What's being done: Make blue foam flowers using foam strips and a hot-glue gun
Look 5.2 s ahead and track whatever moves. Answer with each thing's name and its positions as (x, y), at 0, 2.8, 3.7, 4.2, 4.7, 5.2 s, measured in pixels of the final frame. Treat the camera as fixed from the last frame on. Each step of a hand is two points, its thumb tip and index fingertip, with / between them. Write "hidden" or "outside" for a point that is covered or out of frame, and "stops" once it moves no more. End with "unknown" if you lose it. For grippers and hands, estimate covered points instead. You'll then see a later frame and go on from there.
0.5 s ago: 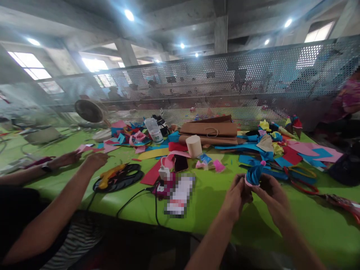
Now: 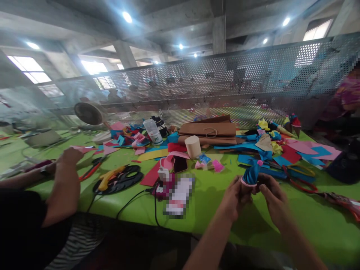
blue foam cone craft with pink tip: (250, 178) (232, 182) stops
small plastic bag of pink clay: (218, 167) (226, 168) (225, 171) (225, 169) (221, 165) (216, 166)
small pale pink clay piece: hidden hidden hidden (232, 170) (238, 164) (229, 162)
right hand: (258, 185)/(255, 177) (231, 168)/(231, 164) (230, 171)/(231, 172) (231, 171)/(232, 171) (244, 163)/(239, 162) (245, 162)/(231, 164)

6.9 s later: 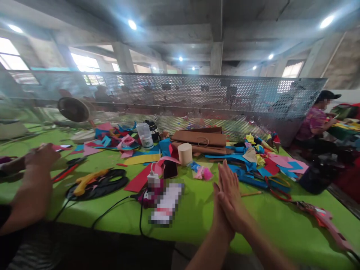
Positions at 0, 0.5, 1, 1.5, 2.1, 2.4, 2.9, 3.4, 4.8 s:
blue foam cone craft with pink tip: (222, 186) (222, 186) (222, 186) (222, 186) (222, 186) (227, 188) (229, 187) (228, 187) (232, 183)
small pale pink clay piece: hidden hidden (236, 193) (225, 184) (240, 186) (241, 186) (235, 185) (234, 187) hidden
left hand: (218, 188)/(235, 172) (217, 183)/(233, 178) (241, 195)/(239, 195) (226, 185)/(227, 182) (222, 183)/(222, 176) (233, 192)/(225, 181) (234, 189)/(231, 181) (234, 192)/(230, 183) (231, 185)/(229, 187)
right hand: (217, 195)/(218, 168) (230, 168)/(227, 158) (240, 164)/(236, 160) (228, 191)/(228, 188) (241, 186)/(243, 186) (242, 186)/(243, 187) (237, 186)/(238, 186) (236, 188)/(236, 189) (235, 191)/(241, 193)

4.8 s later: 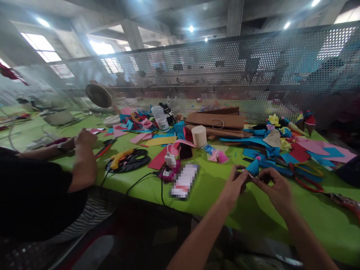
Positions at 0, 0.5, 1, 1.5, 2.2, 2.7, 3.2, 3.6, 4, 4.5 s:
left hand: (249, 170)/(245, 172) (250, 171)/(246, 172) (248, 170)/(248, 172) (249, 175)/(250, 172) (248, 176)/(245, 164) (252, 180)/(244, 165) (248, 181)/(246, 166) (250, 181)/(246, 165) (253, 180)/(242, 165) (245, 173)/(239, 164)

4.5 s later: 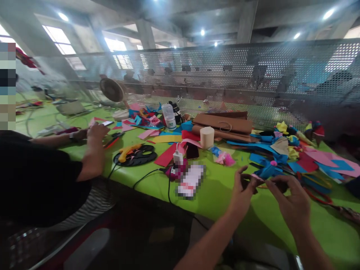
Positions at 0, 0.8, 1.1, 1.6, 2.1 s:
left hand: (256, 178)/(247, 168) (257, 179)/(251, 171) (257, 179)/(251, 172) (258, 180)/(256, 179) (263, 184)/(261, 185)

